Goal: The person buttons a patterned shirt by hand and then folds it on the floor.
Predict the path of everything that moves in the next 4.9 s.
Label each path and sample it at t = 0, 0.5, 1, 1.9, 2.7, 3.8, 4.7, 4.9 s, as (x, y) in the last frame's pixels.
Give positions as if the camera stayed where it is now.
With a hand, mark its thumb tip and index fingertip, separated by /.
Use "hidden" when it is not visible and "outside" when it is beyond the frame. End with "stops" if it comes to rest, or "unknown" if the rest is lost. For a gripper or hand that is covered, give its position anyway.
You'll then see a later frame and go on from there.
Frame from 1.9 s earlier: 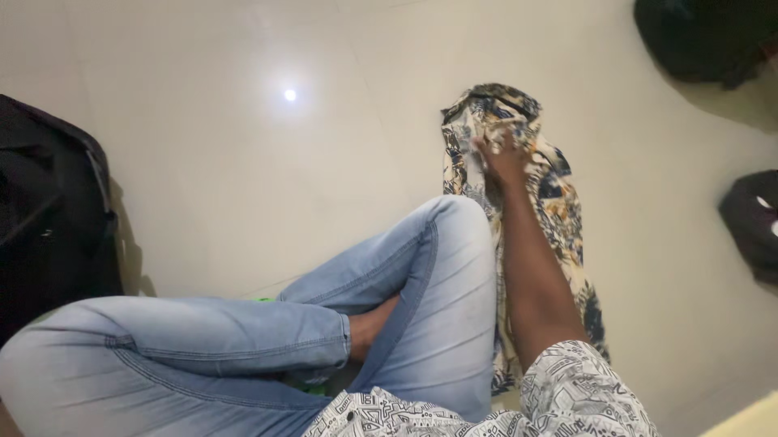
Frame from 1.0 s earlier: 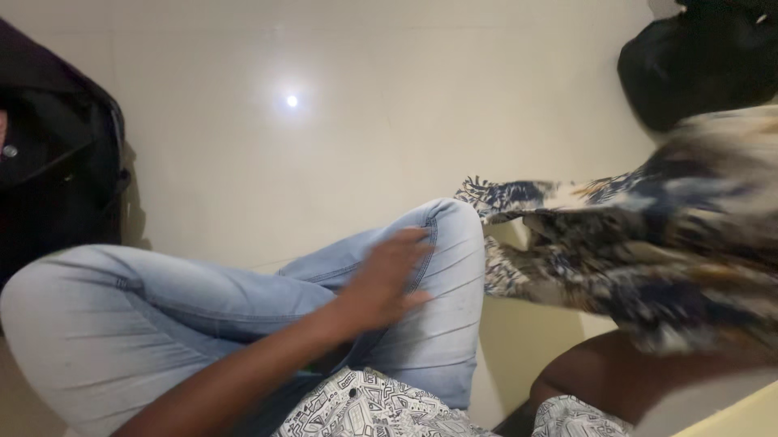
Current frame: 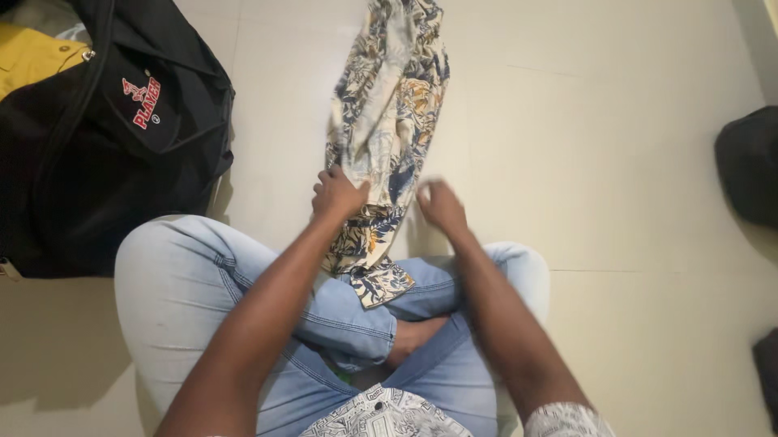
cream shirt with navy and orange leaf print: (387, 115) (371, 105) (387, 92) (385, 107) (385, 112) (374, 128) (372, 124) (376, 120)
left hand: (367, 186)/(330, 169) (330, 185)/(316, 176) (320, 179)/(296, 173) (363, 201)/(368, 185) (355, 196)/(363, 181) (258, 148)/(250, 139) (285, 156)/(279, 160) (248, 113)/(248, 117)
right hand: (417, 193)/(422, 190) (402, 170)/(401, 176) (541, 145)/(544, 147) (431, 199)/(436, 180) (461, 169)/(459, 159) (436, 199)/(443, 189) (447, 168)/(447, 172) (469, 148)/(474, 140)

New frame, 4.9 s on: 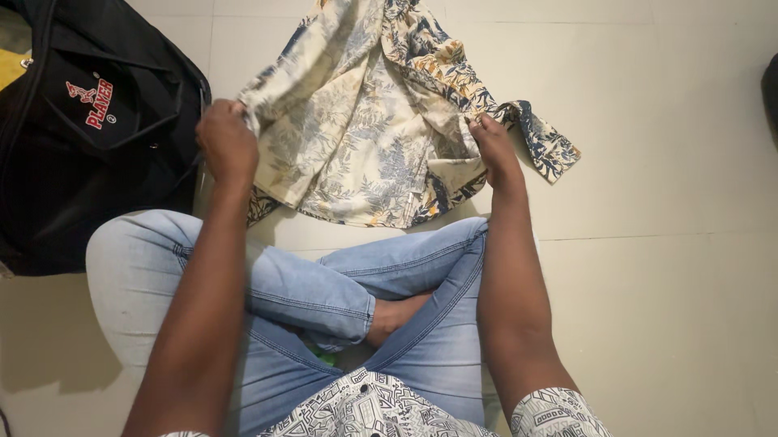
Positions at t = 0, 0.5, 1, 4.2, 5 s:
cream shirt with navy and orange leaf print: (371, 103) (374, 116) (366, 117) (402, 91) (394, 92)
left hand: (237, 106)/(238, 111) (348, 188)/(362, 173) (308, 206)/(301, 194) unknown
right hand: (473, 125)/(479, 117) (394, 186)/(389, 180) (414, 173)/(420, 158) (488, 60)/(491, 52) (487, 56)/(491, 50)

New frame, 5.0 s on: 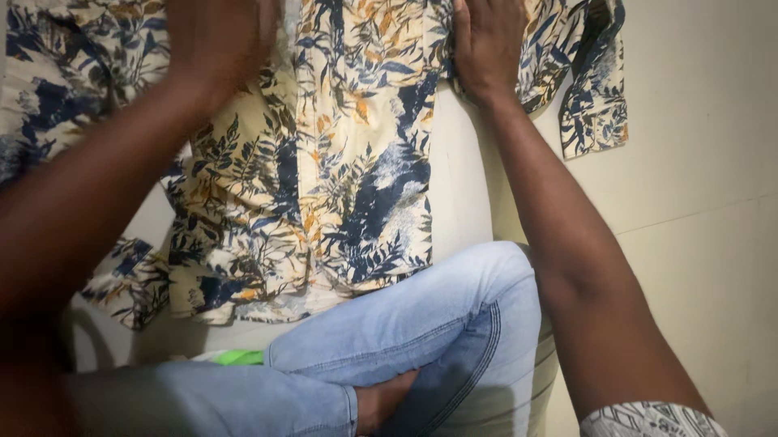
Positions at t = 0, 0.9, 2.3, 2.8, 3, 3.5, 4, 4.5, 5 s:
cream shirt with navy and orange leaf print: (304, 85) (292, 115) (291, 175) (263, 141) (269, 116) (285, 32) (262, 65) (224, 121) (230, 117)
right hand: (459, 8)/outside (448, 183)/(463, 174) (345, 283)/(350, 274) (317, 208)/(333, 189) (287, 228)/(291, 190) (286, 235)/(292, 202) (293, 213)/(304, 200) (289, 298)/(311, 268) (364, 231)/(378, 230)

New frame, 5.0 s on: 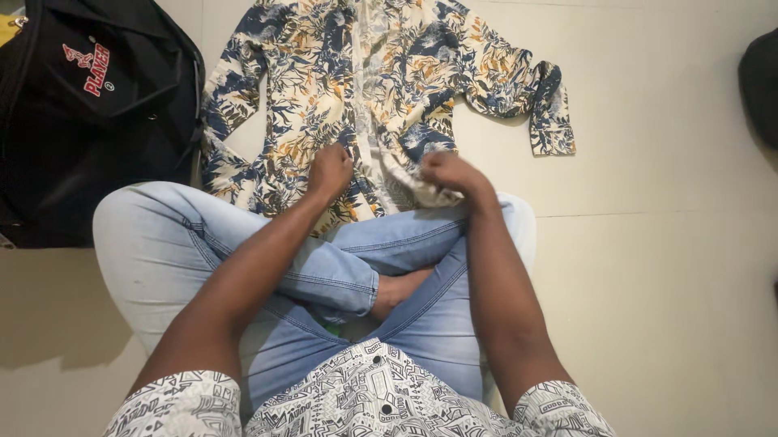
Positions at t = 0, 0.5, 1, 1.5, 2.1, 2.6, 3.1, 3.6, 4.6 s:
left hand: (348, 160)/(345, 161) (366, 166)/(353, 165) (350, 161)/(349, 146) (294, 125)/(299, 115) (345, 166)/(348, 155) (354, 183)/(351, 172) (368, 190)/(362, 185) (369, 187)/(365, 186) (368, 182)/(363, 177)
right hand: (421, 174)/(428, 180) (388, 164)/(395, 167) (392, 174)/(387, 159) (395, 171)/(388, 154) (390, 165)/(390, 158) (381, 197)/(381, 189) (374, 185)/(375, 185) (374, 187)/(380, 183) (375, 182)/(377, 179)

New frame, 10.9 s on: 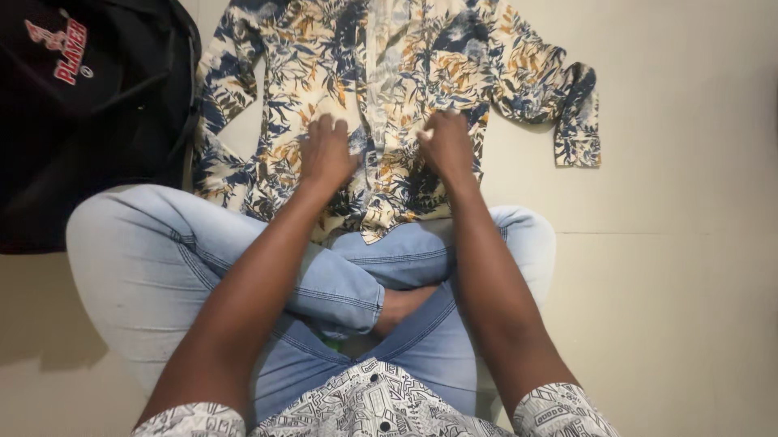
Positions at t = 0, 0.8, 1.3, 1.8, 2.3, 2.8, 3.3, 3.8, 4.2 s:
left hand: (358, 163)/(340, 130) (366, 154)/(360, 144) (369, 153)/(362, 146) (371, 156)/(367, 146) (373, 151)/(372, 144) stops
right hand: (418, 139)/(430, 130) (383, 143)/(403, 123) (389, 151)/(390, 144) (380, 150)/(379, 151) (384, 149)/(395, 133) stops

